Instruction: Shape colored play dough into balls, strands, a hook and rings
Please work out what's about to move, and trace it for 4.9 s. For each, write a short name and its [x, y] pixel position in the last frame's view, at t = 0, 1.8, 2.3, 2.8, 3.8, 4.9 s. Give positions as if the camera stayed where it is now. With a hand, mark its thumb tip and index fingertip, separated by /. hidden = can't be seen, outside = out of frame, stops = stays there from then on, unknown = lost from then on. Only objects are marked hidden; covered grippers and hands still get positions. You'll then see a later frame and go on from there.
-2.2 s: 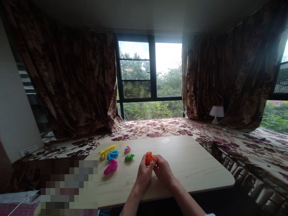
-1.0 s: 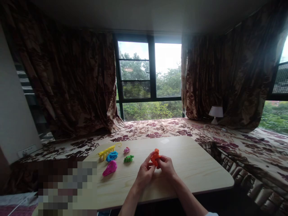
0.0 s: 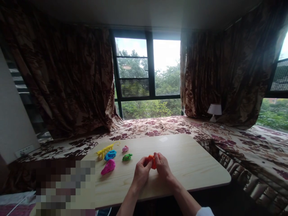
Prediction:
left hand: [153, 160]/[154, 158] [146, 152]/[155, 147] [146, 153]/[154, 145] [147, 156]/[151, 149] [147, 169]/[146, 161] [148, 169]/[147, 161]
right hand: [156, 153]/[155, 160] [147, 150]/[146, 143] [141, 153]/[141, 146] [140, 158]/[138, 152] [165, 160]/[162, 157] [157, 160]/[157, 155]

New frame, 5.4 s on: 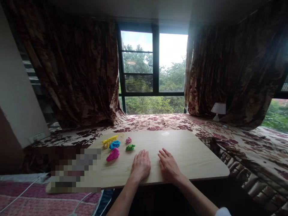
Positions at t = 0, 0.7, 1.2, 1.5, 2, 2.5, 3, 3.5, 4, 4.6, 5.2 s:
right hand: [161, 161]/[157, 155] [162, 164]/[157, 157] [169, 158]/[165, 151] [157, 153]/[156, 147] [167, 164]/[163, 156] [171, 150]/[168, 146] [157, 149]/[159, 143] [158, 160]/[157, 154] [173, 156]/[171, 149] [169, 147]/[168, 144] [159, 147]/[161, 142]

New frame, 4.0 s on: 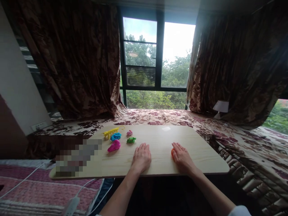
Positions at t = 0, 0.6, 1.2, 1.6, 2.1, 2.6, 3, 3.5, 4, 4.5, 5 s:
right hand: [173, 151]/[171, 144] [170, 141]/[169, 138] [159, 141]/[161, 136] [175, 149]/[171, 145] [175, 150]/[172, 147] [163, 140]/[163, 138] [169, 155]/[168, 148] [173, 146]/[172, 141] [165, 140]/[165, 137] [165, 153]/[164, 147] [175, 151]/[173, 144]

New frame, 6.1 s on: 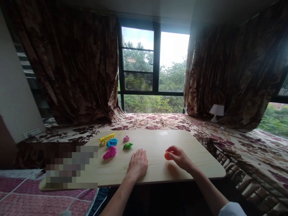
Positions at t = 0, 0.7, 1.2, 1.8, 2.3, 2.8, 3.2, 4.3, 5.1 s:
orange play dough: [168, 156] hidden hidden hidden hidden hidden hidden [167, 165] [167, 162]
right hand: [170, 153]/[167, 152] [156, 147]/[155, 149] [155, 156]/[155, 152] [155, 161]/[154, 153] [163, 165]/[160, 155] [162, 151]/[163, 146] [153, 155]/[154, 149] [167, 163]/[165, 153] [158, 165]/[154, 156]

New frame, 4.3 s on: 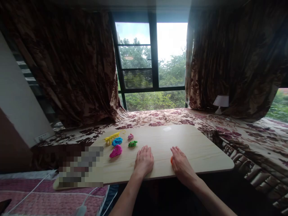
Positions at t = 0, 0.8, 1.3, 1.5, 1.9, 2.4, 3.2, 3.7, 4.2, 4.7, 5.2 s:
orange play dough: [173, 160] [172, 157] [172, 155] [171, 154] [169, 151] hidden hidden hidden hidden [173, 152] [169, 153]
right hand: [173, 158]/[170, 148] [164, 161]/[159, 152] [170, 149]/[168, 144] [163, 160]/[158, 152] [167, 142]/[166, 141] [157, 147]/[157, 143] [159, 144]/[160, 140] [157, 156]/[155, 150] [172, 166]/[165, 155] [173, 147]/[171, 143] [159, 143]/[160, 139]

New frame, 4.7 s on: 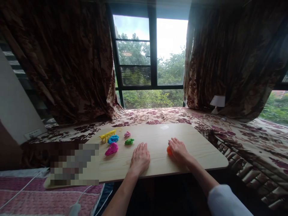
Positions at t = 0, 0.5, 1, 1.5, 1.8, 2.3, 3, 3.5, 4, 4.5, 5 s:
orange play dough: [170, 151] [166, 151] [161, 152] [153, 149] [145, 150] hidden hidden hidden hidden hidden hidden
left hand: [148, 152]/[147, 144] [148, 152]/[147, 145] [152, 147]/[155, 144] [152, 145]/[157, 147] [149, 151]/[149, 144] [146, 148]/[146, 142] [144, 150]/[142, 145] [149, 143]/[148, 140] [156, 150]/[155, 147] [144, 156]/[144, 149] [143, 146]/[142, 143]
right hand: [170, 146]/[168, 141] [156, 142]/[158, 137] [161, 157]/[160, 145] [155, 155]/[154, 142] [159, 151]/[160, 140] [163, 147]/[162, 141] [163, 148]/[162, 142] stops

